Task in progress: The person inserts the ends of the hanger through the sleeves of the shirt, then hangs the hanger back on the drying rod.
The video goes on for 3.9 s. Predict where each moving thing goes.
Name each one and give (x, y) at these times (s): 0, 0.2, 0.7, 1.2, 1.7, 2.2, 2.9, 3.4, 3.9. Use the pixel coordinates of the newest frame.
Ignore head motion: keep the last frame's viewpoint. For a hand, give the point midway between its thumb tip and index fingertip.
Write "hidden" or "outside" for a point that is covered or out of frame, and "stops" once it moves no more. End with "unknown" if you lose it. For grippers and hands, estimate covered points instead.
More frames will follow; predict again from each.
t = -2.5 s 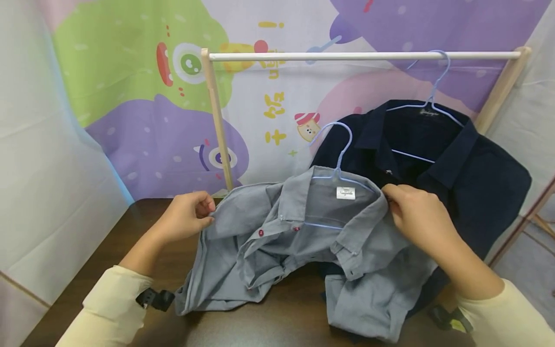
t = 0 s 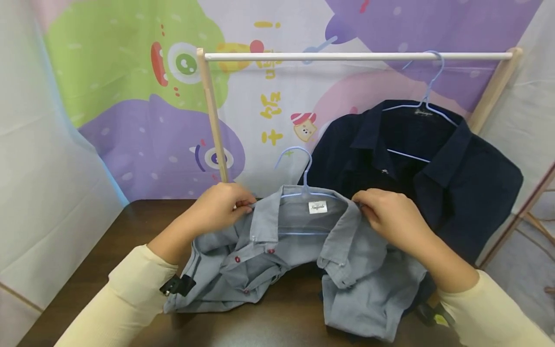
gray button-up shirt: (299, 251) (297, 252) (299, 250) (313, 247) (326, 238) (339, 224) (353, 208) (357, 198) (342, 193)
light blue wire hanger: (305, 194) (301, 193) (300, 193) (323, 180) (353, 162) (382, 139) (403, 107) (405, 91) (373, 88)
left hand: (251, 206) (247, 207) (247, 204) (252, 190) (230, 173) (221, 159) (213, 135) (217, 124) (217, 125)
right hand: (351, 203) (351, 201) (360, 211) (377, 208) (403, 199) (431, 181) (457, 155) (460, 140) (433, 124)

